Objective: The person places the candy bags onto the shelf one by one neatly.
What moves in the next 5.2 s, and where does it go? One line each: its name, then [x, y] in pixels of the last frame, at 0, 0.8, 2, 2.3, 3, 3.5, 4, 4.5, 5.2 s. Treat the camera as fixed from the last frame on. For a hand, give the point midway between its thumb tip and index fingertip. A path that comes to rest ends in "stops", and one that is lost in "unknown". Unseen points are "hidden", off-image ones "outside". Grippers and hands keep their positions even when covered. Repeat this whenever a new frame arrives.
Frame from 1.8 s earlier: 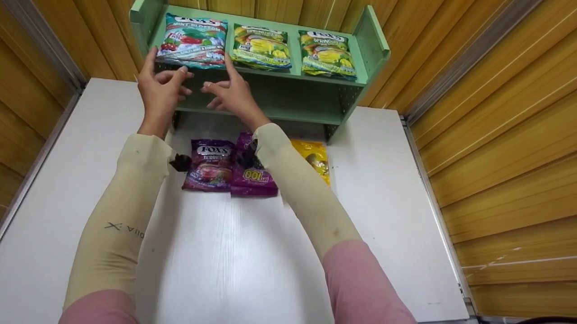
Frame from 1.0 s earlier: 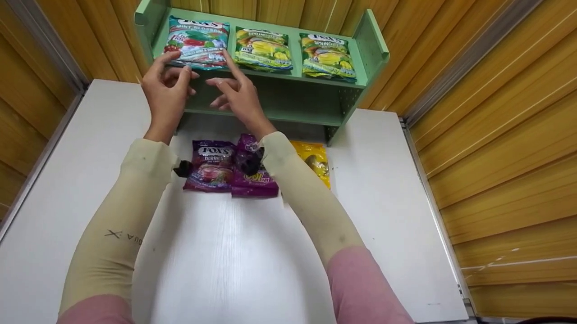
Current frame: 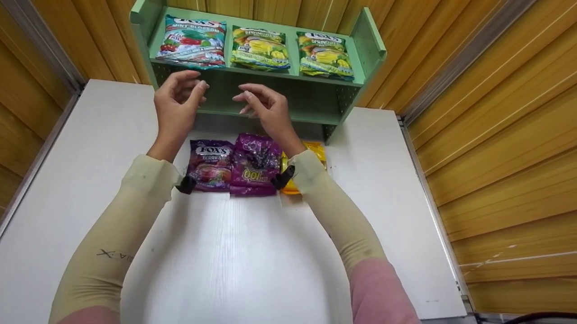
left hand: [206, 81] [213, 93] [236, 113] [241, 118] [253, 127] [262, 135] [271, 143] [280, 150] [287, 157]
right hand: [248, 94] [274, 110] [310, 129] [314, 133] [322, 142] [327, 147] [333, 153] [331, 156] [327, 159]

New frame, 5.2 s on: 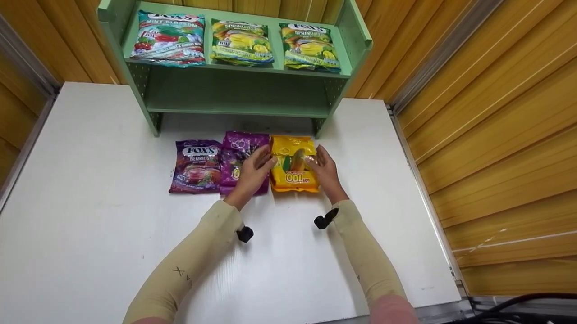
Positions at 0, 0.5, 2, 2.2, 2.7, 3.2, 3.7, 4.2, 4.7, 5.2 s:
yellow mango candy bag: [294, 164] [294, 164] [306, 168] stops
right hand: [318, 154] [316, 156] [327, 162] [329, 163] [330, 164] stops

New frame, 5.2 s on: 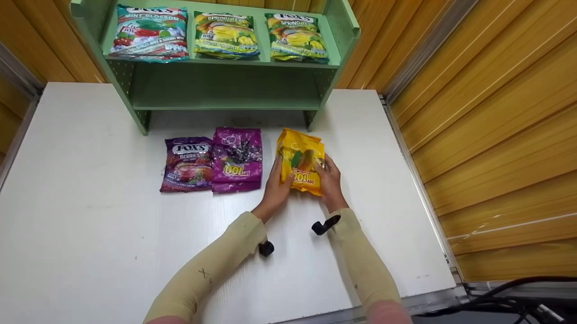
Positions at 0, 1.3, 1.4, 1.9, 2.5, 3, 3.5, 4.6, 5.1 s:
yellow mango candy bag: [301, 162] [292, 158] [293, 157] [294, 153] [294, 145] [291, 137] [289, 132] [289, 122] [290, 119]
left hand: [291, 166] [277, 162] [277, 161] [278, 155] [276, 149] [272, 145] [269, 139] [270, 127] [271, 126]
right hand: [325, 159] [321, 156] [321, 157] [317, 163] [313, 156] [311, 149] [310, 142] [309, 132] [311, 129]

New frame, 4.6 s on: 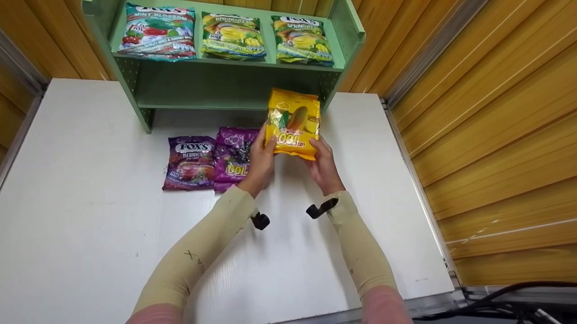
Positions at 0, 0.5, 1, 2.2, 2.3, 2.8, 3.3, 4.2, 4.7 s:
yellow mango candy bag: [293, 123] [294, 120] [294, 117] [294, 111] [294, 110] [296, 107] [296, 105] stops
right hand: [313, 134] [314, 131] [315, 127] [320, 118] [321, 117] [323, 117] [316, 125] [324, 124] [323, 124]

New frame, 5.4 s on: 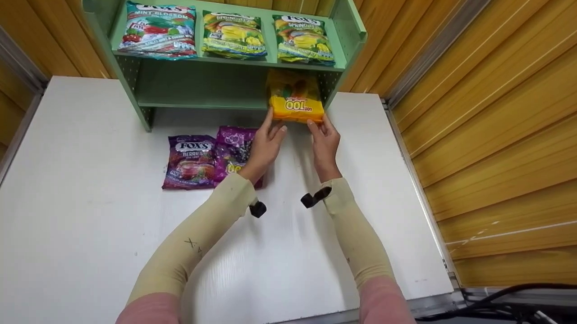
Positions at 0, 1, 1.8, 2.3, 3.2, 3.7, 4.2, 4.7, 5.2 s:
left hand: [282, 118] [287, 113] [287, 111] [287, 110] [287, 108] [285, 110] [279, 114] [271, 120] [254, 128]
right hand: [321, 117] [324, 108] [323, 104] [323, 103] [321, 99] [323, 102] [324, 110] [317, 122] [303, 129]

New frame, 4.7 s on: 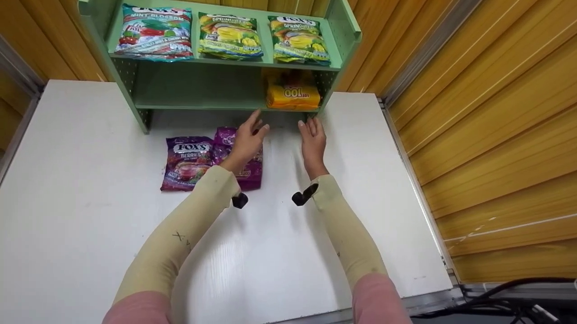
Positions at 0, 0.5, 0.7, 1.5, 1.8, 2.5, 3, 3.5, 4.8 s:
left hand: [268, 120] [251, 128] [244, 130] [216, 132] [206, 137] [214, 145] [219, 147] [223, 149] [232, 160]
right hand: [314, 122] [301, 129] [294, 132] [269, 135] [267, 139] [268, 147] [265, 150] [264, 153] [273, 158]

